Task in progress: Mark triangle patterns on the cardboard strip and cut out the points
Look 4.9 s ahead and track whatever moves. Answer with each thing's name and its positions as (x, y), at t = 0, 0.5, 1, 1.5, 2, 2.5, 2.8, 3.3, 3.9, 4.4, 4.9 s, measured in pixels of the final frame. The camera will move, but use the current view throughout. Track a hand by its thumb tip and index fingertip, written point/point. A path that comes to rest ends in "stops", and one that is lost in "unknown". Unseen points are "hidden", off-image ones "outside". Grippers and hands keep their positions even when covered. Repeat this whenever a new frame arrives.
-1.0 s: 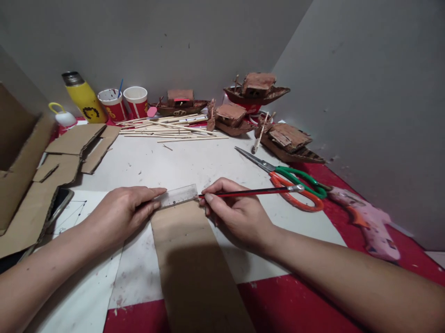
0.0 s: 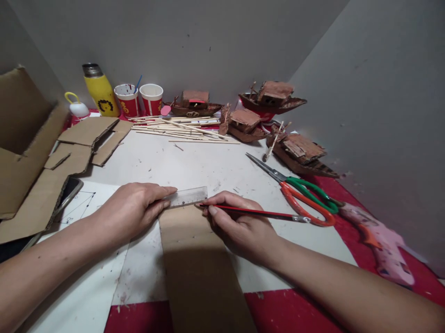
clear plastic ruler: (184, 197) (184, 197) (184, 197) (184, 196) (185, 196) (184, 196) (184, 196) (183, 196) (176, 189) (173, 197) (169, 198)
red and black pencil: (252, 212) (248, 212) (248, 211) (248, 211) (248, 210) (247, 210) (247, 210) (246, 209) (265, 211) (268, 218) (269, 219)
left hand: (169, 200)/(178, 194) (169, 200)/(178, 195) (169, 200)/(178, 195) (168, 201)/(177, 195) (168, 201)/(177, 194) (168, 201)/(178, 195) (169, 201)/(177, 194) (168, 201)/(177, 193) (162, 195)/(168, 187) (158, 202)/(165, 194) (156, 204)/(161, 196)
right hand: (209, 207)/(201, 208) (207, 207)/(200, 209) (207, 208)/(201, 210) (206, 207)/(200, 209) (207, 207)/(201, 210) (206, 206)/(201, 209) (207, 206)/(201, 210) (206, 207)/(200, 210) (221, 201)/(213, 200) (215, 207)/(209, 204) (215, 210)/(209, 206)

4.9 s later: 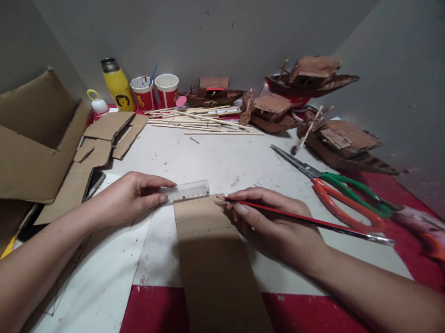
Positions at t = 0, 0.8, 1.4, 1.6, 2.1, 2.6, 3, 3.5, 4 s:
clear plastic ruler: (184, 191) (168, 193) (171, 192) (170, 193) (169, 195) (167, 197) (163, 197) stops
red and black pencil: (296, 218) (290, 217) (272, 255) (268, 254) (269, 252) (266, 251) (257, 246) (253, 245) (254, 212)
left hand: (171, 197)/(176, 189) (159, 197)/(159, 196) (164, 198)/(170, 191) (163, 201)/(172, 190) (160, 204)/(170, 194) (160, 206)/(170, 195) (156, 208)/(167, 194) stops
right hand: (232, 206)/(226, 201) (229, 205)/(222, 202) (220, 254)/(204, 252) (218, 250)/(203, 248) (218, 250)/(204, 246) (216, 247)/(203, 245) (211, 247)/(198, 240) (207, 247)/(196, 240) (204, 213)/(202, 210)

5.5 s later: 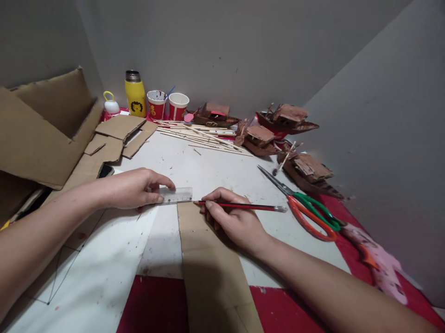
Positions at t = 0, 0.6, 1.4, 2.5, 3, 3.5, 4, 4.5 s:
clear plastic ruler: (173, 195) (173, 196) (173, 195) (194, 226) (220, 275) (219, 278) (234, 304) (213, 252)
red and black pencil: (238, 205) (237, 206) (236, 205) (237, 204) (237, 202) (236, 201) (361, 259) outside
left hand: (165, 200)/(174, 194) (164, 200)/(174, 193) (164, 200)/(174, 193) (187, 227)/(176, 224) (186, 262)/(197, 267) (187, 267)/(198, 266) (193, 275)/(203, 284) (209, 261)/(190, 247)
right hand: (206, 202)/(203, 206) (204, 202)/(202, 207) (203, 202)/(201, 208) (204, 206)/(205, 210) (204, 205)/(204, 209) (204, 206)/(204, 208) (297, 213)/(267, 200) (275, 294)/(270, 271)

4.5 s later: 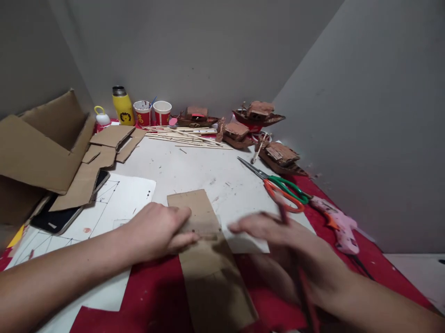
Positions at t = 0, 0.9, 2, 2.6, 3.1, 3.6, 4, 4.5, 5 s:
clear plastic ruler: (199, 230) (196, 202) (193, 206) stops
red and black pencil: (298, 266) (268, 198) (262, 203) (269, 219) (271, 205) (267, 208) (260, 220) (241, 224) (239, 226)
left hand: (196, 237)/(180, 229) (184, 208)/(186, 212) (182, 209)/(187, 201) (177, 211)/(187, 203) (178, 210)/(187, 201) (178, 211)/(186, 203) (177, 211)/(188, 203) stops
right hand: (234, 243)/(231, 229) (237, 180)/(231, 183) (233, 185)/(228, 184) (248, 199)/(219, 192) (241, 188)/(238, 186) (234, 194)/(233, 187) (224, 210)/(220, 205) (211, 219)/(207, 220) (210, 219)/(203, 219)

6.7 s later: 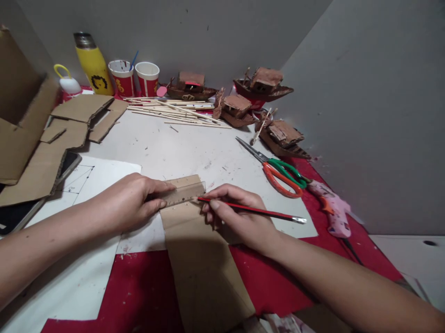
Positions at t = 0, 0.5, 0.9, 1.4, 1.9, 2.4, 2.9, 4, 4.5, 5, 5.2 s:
clear plastic ruler: (181, 194) (181, 193) (182, 193) (182, 193) (183, 194) (182, 194) (182, 193) (182, 193) (181, 194) (176, 186) (173, 188)
red and black pencil: (248, 208) (278, 193) (275, 196) (260, 206) (247, 209) (245, 209) (245, 207) (246, 206) (260, 205) (266, 213) (267, 216)
left hand: (162, 201)/(178, 191) (165, 200)/(175, 189) (163, 200)/(176, 190) (163, 199)/(175, 188) (163, 200)/(177, 190) (162, 200)/(177, 190) (163, 200)/(178, 190) (162, 200)/(175, 189) (162, 200)/(176, 188) (156, 192)/(169, 184) (149, 195)/(161, 186)
right hand: (205, 203)/(204, 201) (237, 185)/(236, 188) (231, 189)/(232, 193) (216, 201)/(217, 204) (209, 204)/(207, 206) (207, 204)/(206, 206) (207, 203)/(206, 206) (208, 204)/(207, 207) (215, 198)/(216, 201) (218, 204)/(216, 208) (219, 206)/(213, 206)

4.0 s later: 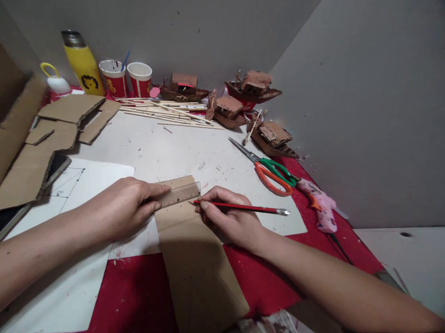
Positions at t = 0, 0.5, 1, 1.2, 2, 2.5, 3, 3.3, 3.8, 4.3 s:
clear plastic ruler: (177, 194) (175, 195) (170, 188) (167, 190) (150, 203) (147, 204) stops
red and black pencil: (238, 206) (252, 205) (258, 213) (259, 215) (255, 218) (252, 220) (251, 222) (250, 223) (239, 218) (232, 222)
left hand: (156, 202)/(169, 190) (156, 202)/(170, 189) (149, 195)/(163, 185) (142, 197)/(155, 188) (132, 212)/(141, 198) (128, 213)/(137, 200) unknown
right hand: (202, 205)/(201, 208) (208, 198)/(210, 202) (211, 205)/(210, 208) (213, 206)/(207, 207) (207, 212)/(199, 213) (205, 213)/(198, 214) (205, 215)/(198, 214) (205, 215)/(199, 213) (191, 216)/(188, 216) (189, 214)/(184, 216)

